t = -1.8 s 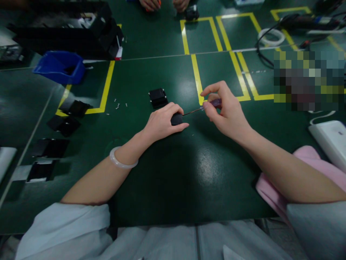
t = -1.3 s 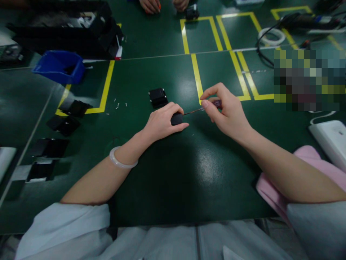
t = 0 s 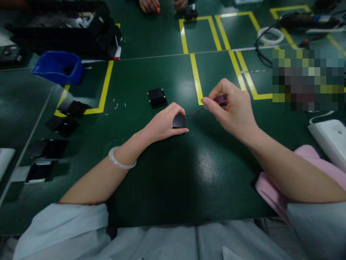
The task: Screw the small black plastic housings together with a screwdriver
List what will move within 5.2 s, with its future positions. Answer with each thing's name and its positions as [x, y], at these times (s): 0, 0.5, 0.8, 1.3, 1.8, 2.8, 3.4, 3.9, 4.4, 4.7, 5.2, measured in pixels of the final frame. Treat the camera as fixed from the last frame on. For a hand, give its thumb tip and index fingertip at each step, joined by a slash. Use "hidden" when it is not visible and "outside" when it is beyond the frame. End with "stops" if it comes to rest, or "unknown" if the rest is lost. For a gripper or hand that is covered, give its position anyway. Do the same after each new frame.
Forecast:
purple-handled screwdriver: [207, 107] [208, 108] [208, 110] [207, 111] [207, 109] [227, 80] [205, 101] [205, 98] [207, 97] stops
small black plastic housing: [178, 121] [186, 127] [185, 127] [190, 125] [186, 135] [185, 129] [185, 129] [185, 128] [183, 126] stops
left hand: [188, 131]/[184, 118] [196, 137]/[193, 124] [197, 138]/[193, 123] [193, 124]/[192, 121] [193, 122]/[194, 118] [164, 106]/[162, 104] [120, 113]/[117, 110] [185, 136]/[187, 119] [184, 128]/[186, 113] [167, 129]/[189, 117] [174, 126]/[184, 115]
right hand: [201, 99]/[210, 105] [202, 101]/[204, 98] [206, 105]/[204, 102] [204, 108]/[201, 105] [207, 108]/[202, 100] [241, 64]/[241, 74] [213, 87]/[217, 93] [214, 89]/[216, 93] [215, 87]/[216, 92] [217, 86]/[217, 92] [218, 86]/[218, 92]

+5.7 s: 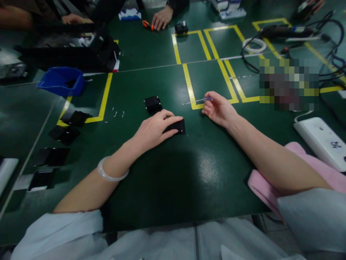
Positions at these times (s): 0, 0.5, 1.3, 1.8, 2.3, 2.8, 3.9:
purple-handled screwdriver: [200, 100] [199, 100] [198, 99] [209, 89] [213, 94] [205, 96] [197, 114]
left hand: [176, 129]/[182, 118] [170, 129]/[183, 120] [173, 129]/[173, 114] [174, 128]/[173, 118] [176, 128]/[173, 118] [180, 127]/[178, 116] [178, 131]/[178, 120]
right hand: [207, 91]/[207, 97] [207, 92]/[207, 97] [206, 96]/[206, 95] [218, 77]/[218, 86] [223, 73]/[218, 90] [203, 79]/[207, 94] [194, 104]/[196, 114]

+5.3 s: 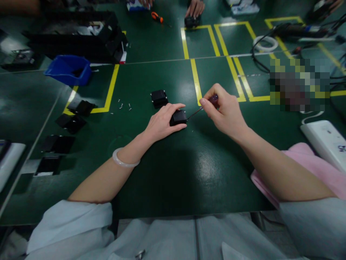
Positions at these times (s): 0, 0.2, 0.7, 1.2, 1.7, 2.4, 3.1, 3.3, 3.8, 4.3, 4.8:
small black plastic housing: [178, 118] [179, 118] [179, 120] [179, 120] [179, 120] [178, 120] [179, 121] [178, 120] [178, 120] [178, 120] [181, 125]
left hand: [185, 126]/[184, 107] [186, 124]/[185, 108] [184, 124]/[186, 112] [184, 126]/[185, 114] [184, 126]/[185, 114] [183, 126]/[185, 114] [184, 126]/[185, 114] [183, 126]/[186, 114] [184, 126]/[185, 114] [183, 126]/[185, 114] [187, 131]/[190, 120]
right hand: [199, 101]/[206, 105] [199, 102]/[206, 106] [199, 104]/[202, 104] [198, 107]/[201, 107] [203, 107]/[201, 104] [199, 105]/[201, 107] [201, 109]/[197, 104] [199, 108]/[199, 108] [195, 112]/[199, 107] [197, 113]/[203, 108] [204, 98]/[210, 102]

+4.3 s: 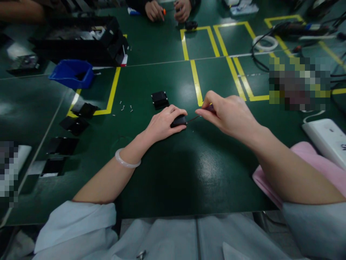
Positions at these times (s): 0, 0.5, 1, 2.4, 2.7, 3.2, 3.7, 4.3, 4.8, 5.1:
purple-handled screwdriver: [202, 113] [209, 108] [209, 108] [207, 111] [205, 113] [203, 115] stops
left hand: [184, 127]/[186, 115] [188, 132]/[190, 120] [187, 132]/[189, 120] [186, 127]/[187, 115] [186, 128]/[187, 116] [186, 130]/[189, 118] [189, 127]/[189, 120] [188, 128]/[189, 120] [189, 130]/[192, 119] [188, 129]/[192, 124]
right hand: [197, 113]/[203, 109] [204, 99]/[210, 103] [204, 97]/[208, 104] [200, 103]/[204, 109] [198, 105]/[204, 112] [197, 109]/[203, 114] stops

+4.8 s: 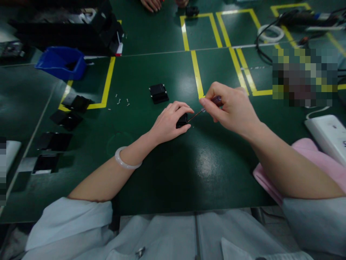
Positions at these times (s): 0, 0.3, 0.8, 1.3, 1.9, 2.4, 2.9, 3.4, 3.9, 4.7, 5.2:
purple-handled screwdriver: [205, 109] [205, 109] [204, 110] [204, 110] [206, 109] [206, 109] [204, 110] [203, 113] [203, 112] [192, 108] [194, 108]
left hand: [189, 126]/[193, 114] [188, 125]/[192, 118] [188, 123]/[190, 122] [186, 123]/[190, 123] [186, 123]/[188, 124] [186, 124]/[188, 122] [186, 124]/[188, 122] [186, 124]/[187, 122] [186, 124]/[188, 122] [187, 125]/[188, 121] [185, 125]/[188, 107]
right hand: [197, 100]/[207, 107] [197, 101]/[206, 109] [196, 103]/[204, 109] [198, 102]/[204, 108] [198, 101]/[205, 108] [199, 100]/[204, 106] [198, 105]/[201, 107] [197, 107]/[201, 105] [195, 109]/[200, 104] [188, 106]/[186, 100] [192, 104]/[190, 99]

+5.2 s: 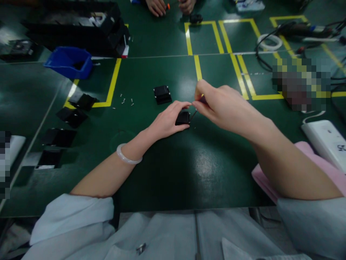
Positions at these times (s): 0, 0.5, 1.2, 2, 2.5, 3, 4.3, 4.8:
purple-handled screwdriver: [197, 109] [200, 110] [203, 109] stops
left hand: [187, 126]/[190, 109] [188, 127]/[185, 116] [191, 125]/[191, 114] stops
right hand: [196, 105]/[193, 100] [200, 102]/[194, 98] [203, 100]/[200, 98] [203, 103]/[201, 102] [203, 106]/[199, 104] [204, 103]/[202, 101] [200, 103]/[202, 103] [205, 103]/[201, 99]

